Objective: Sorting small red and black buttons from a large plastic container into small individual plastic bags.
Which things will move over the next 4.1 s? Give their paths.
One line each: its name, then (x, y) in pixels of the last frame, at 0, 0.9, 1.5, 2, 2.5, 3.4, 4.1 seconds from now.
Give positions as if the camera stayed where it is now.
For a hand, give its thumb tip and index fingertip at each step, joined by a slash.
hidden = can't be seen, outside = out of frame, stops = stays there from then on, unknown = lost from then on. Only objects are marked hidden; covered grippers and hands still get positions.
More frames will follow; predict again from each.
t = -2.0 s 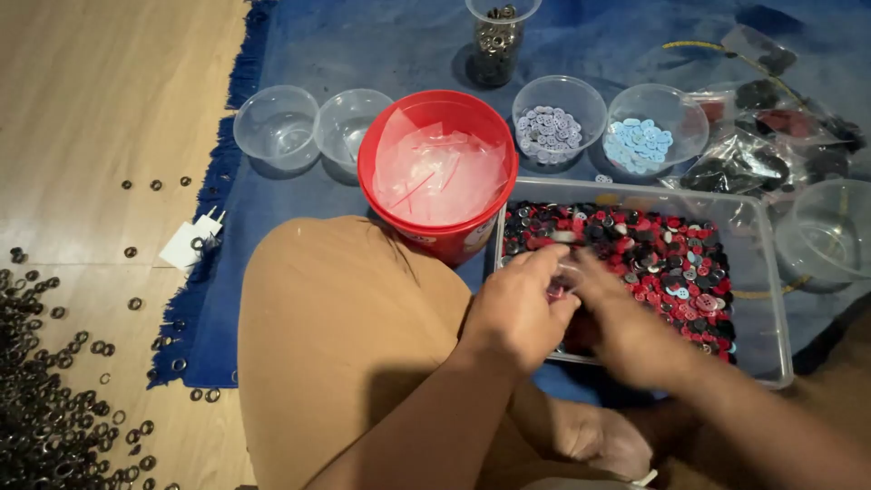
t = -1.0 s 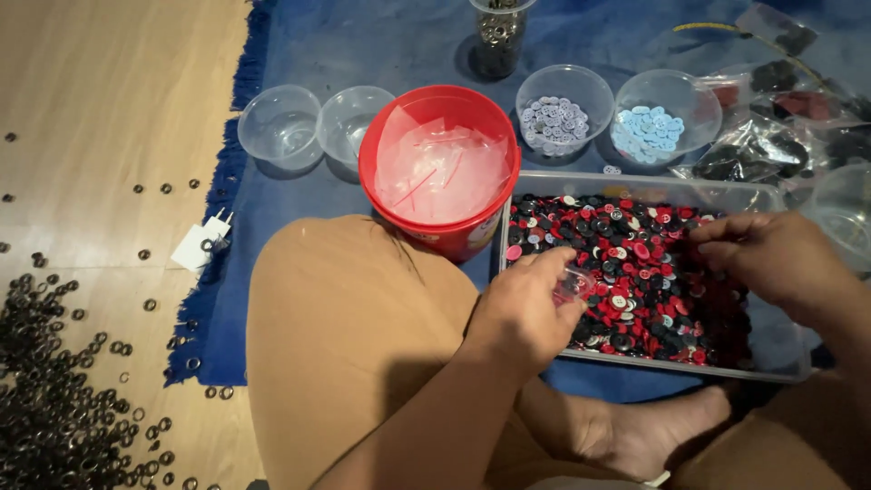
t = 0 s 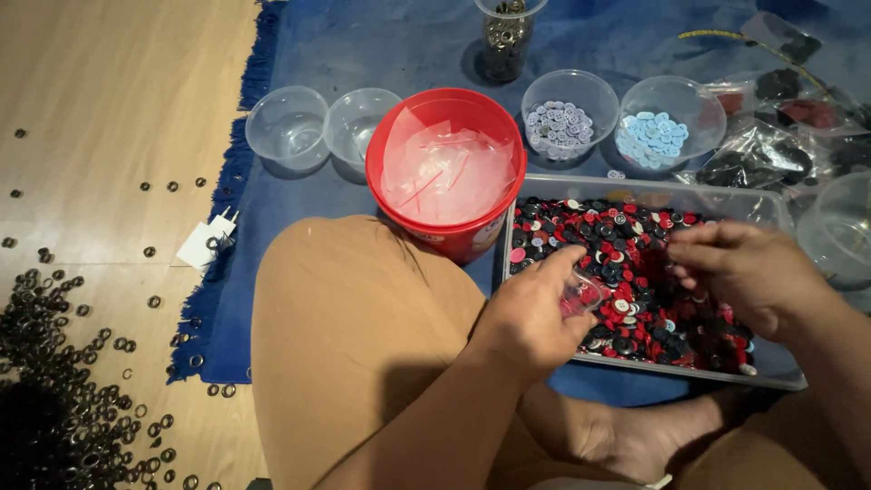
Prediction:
small plastic bag of pink buttons: (580, 295) (578, 298) (575, 299) (546, 256) (547, 260) (554, 267) (552, 267)
left hand: (582, 320)/(578, 251) (578, 323)/(578, 256) (577, 320)/(577, 253) (558, 266)/(539, 216) (559, 277)/(542, 228) (561, 286)/(548, 233) (558, 281)/(545, 234)
right hand: (683, 251)/(677, 242) (677, 322)/(684, 319) (605, 292)/(596, 299) (556, 337)/(545, 284) (645, 288)/(639, 261) (685, 292)/(663, 284) (672, 273)/(651, 291)

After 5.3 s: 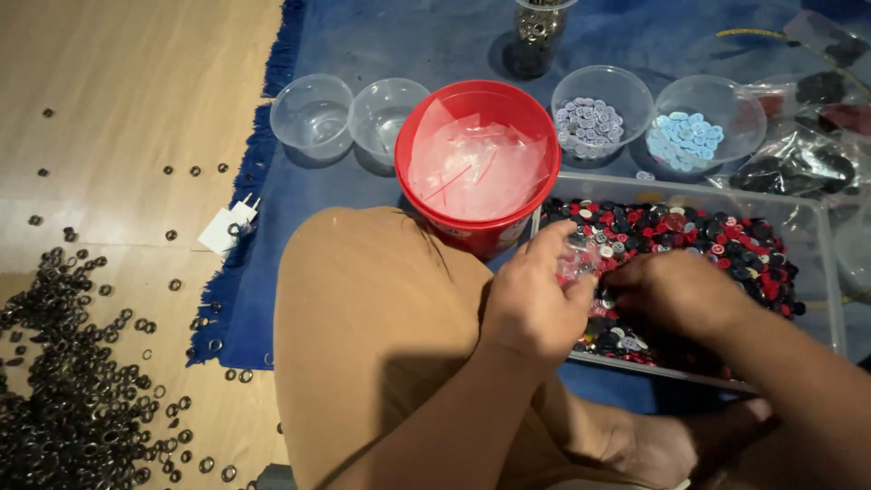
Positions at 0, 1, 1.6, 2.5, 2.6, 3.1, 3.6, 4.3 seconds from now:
small plastic bag of pink buttons: (577, 263) (586, 275) (597, 296) (588, 282) (600, 296) (619, 293) (618, 295) (828, 143)
pink button: hidden (616, 284) (595, 284) hidden hidden hidden hidden hidden
left hand: (582, 285)/(570, 225) (588, 296)/(581, 235) (596, 322)/(591, 241) (580, 305)/(585, 220) (596, 311)/(595, 219) (609, 291)/(605, 294) (608, 291)/(603, 298) (486, 196)/(484, 163)
right hand: (637, 305)/(615, 285) (626, 293)/(611, 284) (616, 288)/(602, 286) (646, 288)/(619, 261) (629, 294)/(599, 273) (634, 296)/(622, 293) (628, 296)/(621, 299) outside

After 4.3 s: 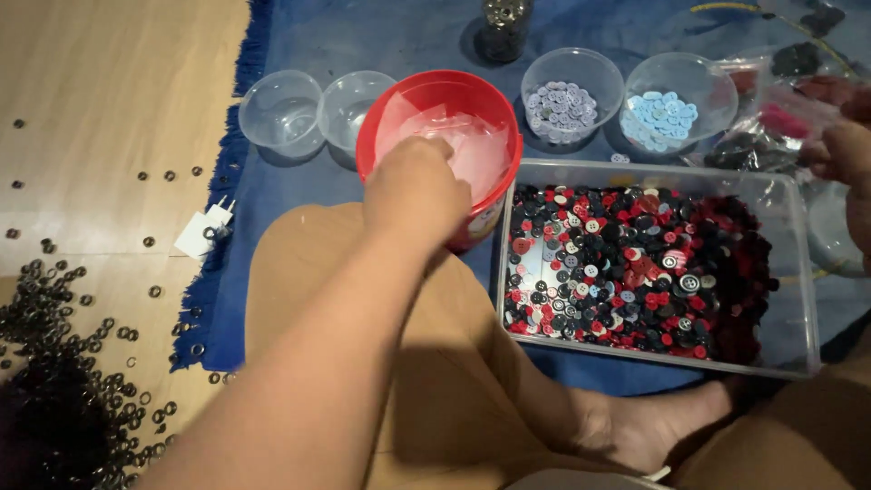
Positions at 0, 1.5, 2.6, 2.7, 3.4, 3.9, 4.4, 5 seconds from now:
small clear zip bag: hidden (562, 217) (581, 276) (583, 278) (585, 284) (590, 282) (586, 282) (583, 289)
left hand: (448, 187)/(446, 153) (575, 275)/(572, 250) (569, 276)/(578, 264) (583, 291)/(593, 264) (601, 320)/(577, 244) (603, 317)/(582, 241) (586, 301)/(574, 250) (587, 303)/(580, 251)
right hand: (836, 134)/(845, 102) (605, 268)/(596, 282) (595, 288)/(597, 276) (596, 282)/(598, 278) (606, 287)/(600, 286) (618, 281)/(605, 278) (727, 272)/(734, 257) (668, 266)/(660, 248)

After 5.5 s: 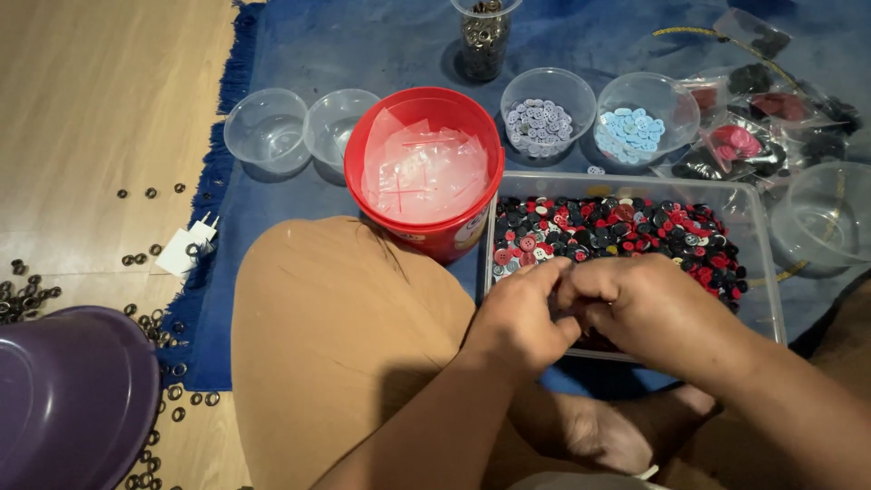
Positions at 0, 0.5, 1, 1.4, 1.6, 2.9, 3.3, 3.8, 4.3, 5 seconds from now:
right hand: (595, 320)/(570, 310) (666, 282)/(658, 273) (648, 266)/(637, 261) (678, 261)/(646, 256) (664, 270)/(647, 262) (606, 301)/(597, 293) (677, 254)/(654, 266) (652, 267)/(637, 265) (596, 285)/(578, 281) (677, 270)/(663, 256)

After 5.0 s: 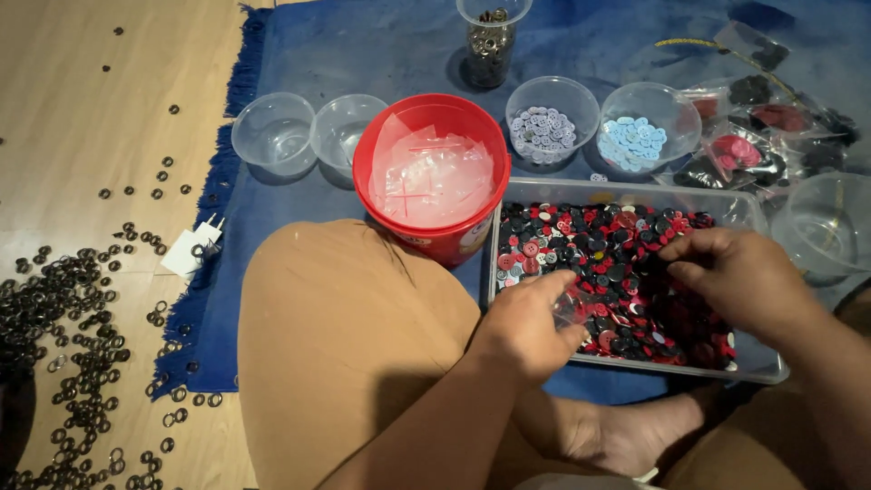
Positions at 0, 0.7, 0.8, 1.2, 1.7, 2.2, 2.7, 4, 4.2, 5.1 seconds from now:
right hand: (683, 275)/(669, 261) (676, 324)/(666, 310) (670, 346)/(654, 313) (677, 304)/(659, 294) (626, 346)/(621, 336) (638, 301)/(617, 302) (646, 349)/(649, 341) (606, 317)/(588, 321) (636, 287)/(619, 286) (661, 294)/(651, 297)

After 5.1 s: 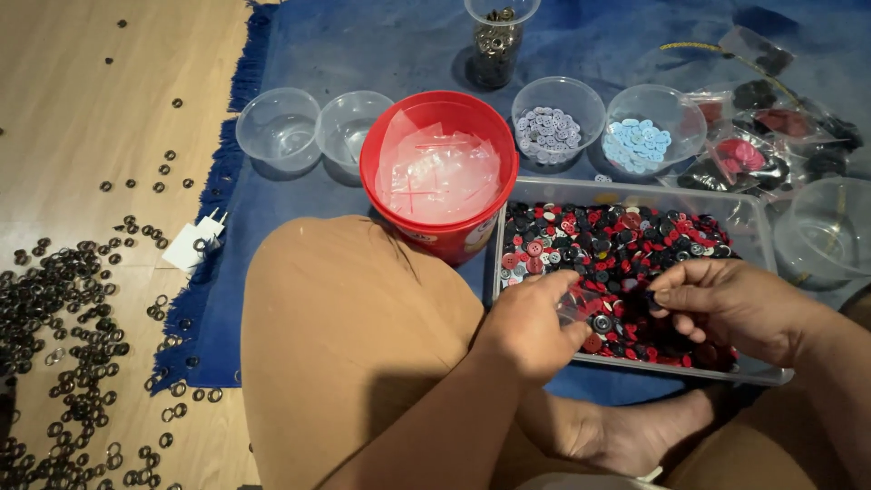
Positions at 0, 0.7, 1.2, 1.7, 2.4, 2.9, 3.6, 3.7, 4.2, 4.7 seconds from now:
black button: hidden hidden hidden hidden hidden hidden hidden hidden (653, 263) (616, 274)
right hand: (666, 296)/(655, 299) (663, 268)/(655, 259) (653, 276)/(646, 272) (651, 279)/(647, 280) (676, 268)/(688, 253) (610, 289)/(603, 280) (616, 258)/(612, 251) (652, 259)/(655, 249) (670, 260)/(660, 254) (634, 277)/(619, 263)

